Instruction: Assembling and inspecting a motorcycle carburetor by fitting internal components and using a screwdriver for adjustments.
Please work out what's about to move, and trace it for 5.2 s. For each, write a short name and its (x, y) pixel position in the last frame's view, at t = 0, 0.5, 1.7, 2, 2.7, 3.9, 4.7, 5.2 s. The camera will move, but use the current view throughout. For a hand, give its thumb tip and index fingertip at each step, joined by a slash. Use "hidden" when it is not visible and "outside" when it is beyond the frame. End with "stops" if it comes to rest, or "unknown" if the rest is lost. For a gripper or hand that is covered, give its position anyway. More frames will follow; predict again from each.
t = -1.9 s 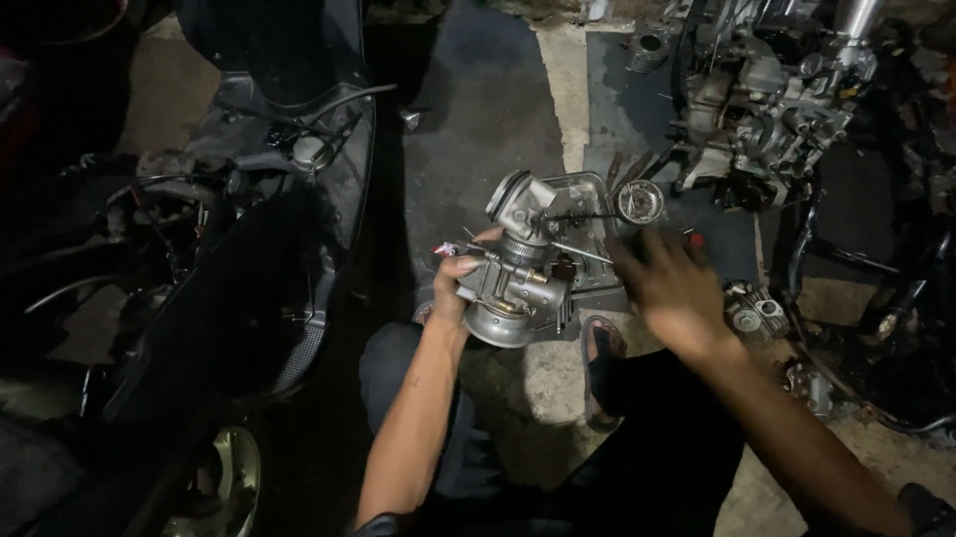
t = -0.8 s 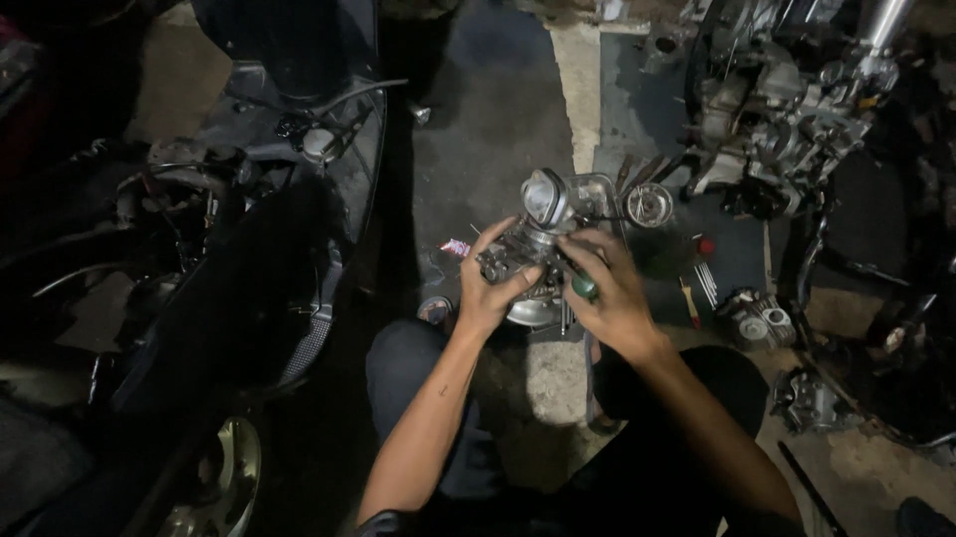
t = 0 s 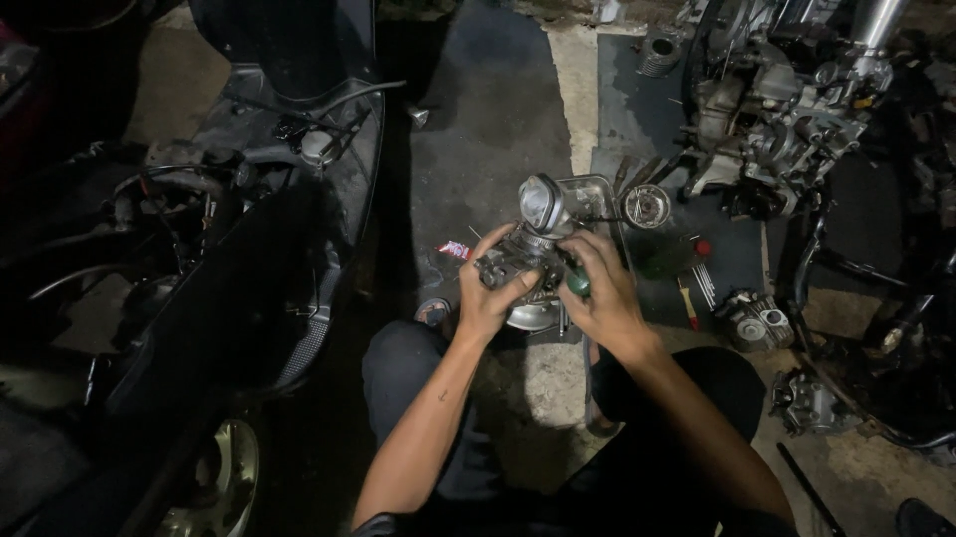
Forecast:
silver carburetor with intake manifold: (527, 257) (519, 262) (513, 281) (517, 279) (503, 273) (519, 259) (517, 263) (536, 264)
green-handled screwdriver: (575, 276) (636, 258) (624, 295) (622, 287) (613, 266) (581, 283) (629, 263) (605, 254)
left hand: (541, 274)/(515, 223) (480, 260)/(508, 222) (469, 282)/(510, 241) (470, 271)/(505, 241) (450, 268)/(489, 239) (523, 286)/(505, 226) (492, 275)/(499, 227) (554, 301)/(515, 242)
right hand: (565, 274)/(561, 245) (596, 268)/(617, 242) (634, 327)/(617, 285) (628, 324)/(617, 275) (648, 313)/(602, 250) (552, 282)/(561, 249) (589, 262)/(600, 243) (575, 260)/(584, 257)

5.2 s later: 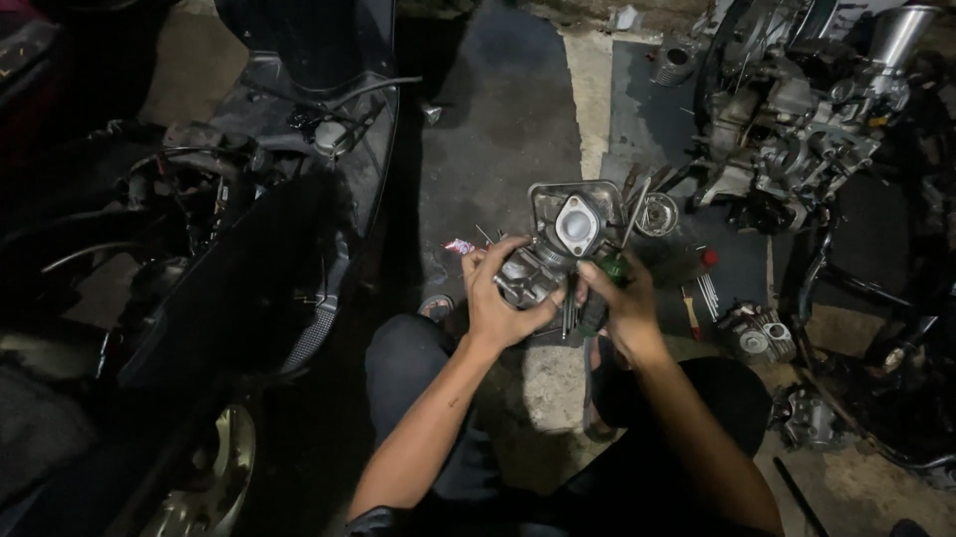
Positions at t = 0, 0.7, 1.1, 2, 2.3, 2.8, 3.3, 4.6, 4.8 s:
silver carburetor with intake manifold: (545, 265) (544, 263) (537, 264) (472, 272) (473, 294) (471, 297) (478, 299) (552, 310) (548, 307)
green-handled screwdriver: (614, 260) (614, 267) (610, 266) (620, 302) (610, 309) (614, 317) (616, 319) (620, 274) (622, 269)
left hand: (562, 303)/(526, 243) (558, 293)/(525, 239) (534, 281)/(522, 227) (453, 277)/(468, 269) (457, 281)/(470, 271) (451, 303)/(464, 286) (454, 306)/(467, 281) (528, 326)/(567, 270) (526, 302)/(581, 261)
right hand: (584, 264)/(593, 262) (577, 263)/(592, 243) (573, 267)/(587, 246) (623, 336)/(620, 298) (620, 341)/(606, 301) (628, 345)/(611, 307) (630, 346)/(615, 311) (605, 281)/(599, 268) (592, 299)/(591, 279)

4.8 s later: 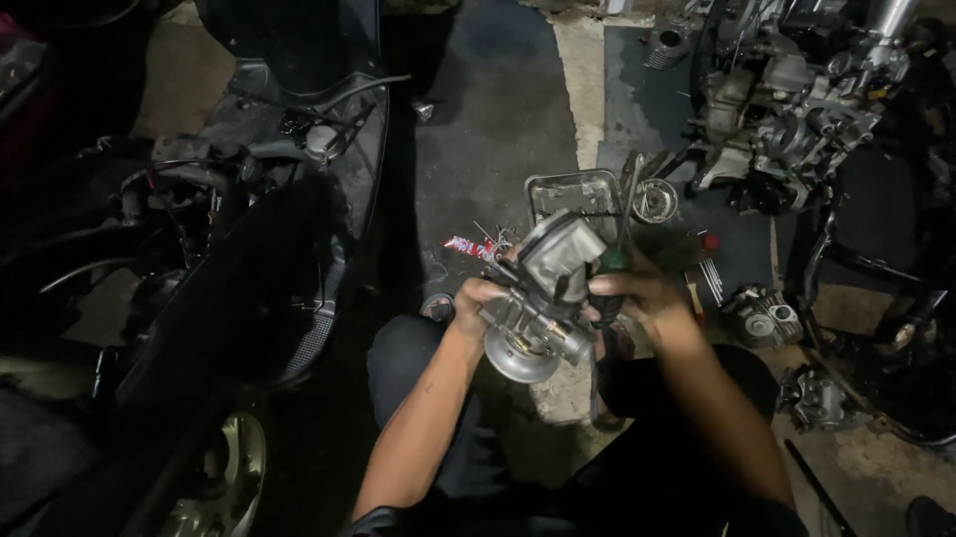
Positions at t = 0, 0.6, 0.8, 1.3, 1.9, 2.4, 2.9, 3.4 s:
silver carburetor with intake manifold: (542, 300) (535, 293) (535, 288) (531, 286) (507, 271) (509, 274) (510, 280) (515, 285)
green-handled screwdriver: (617, 258) (604, 261) (605, 257) (608, 253) (648, 296) (637, 294) (646, 291) (653, 295)
left hand: (517, 297)/(572, 252) (510, 286)/(548, 256) (499, 291)/(533, 228) (500, 292)/(532, 229) (459, 270)/(495, 251) (463, 272)/(494, 250) (467, 279)/(519, 240) (459, 278)/(507, 234)
right hand: (588, 289)/(587, 270) (559, 303)/(569, 266) (554, 295)/(568, 253) (573, 280)/(575, 237) (672, 336)/(655, 293) (654, 327)/(642, 287) (669, 321)/(671, 284) (678, 323)/(672, 285)

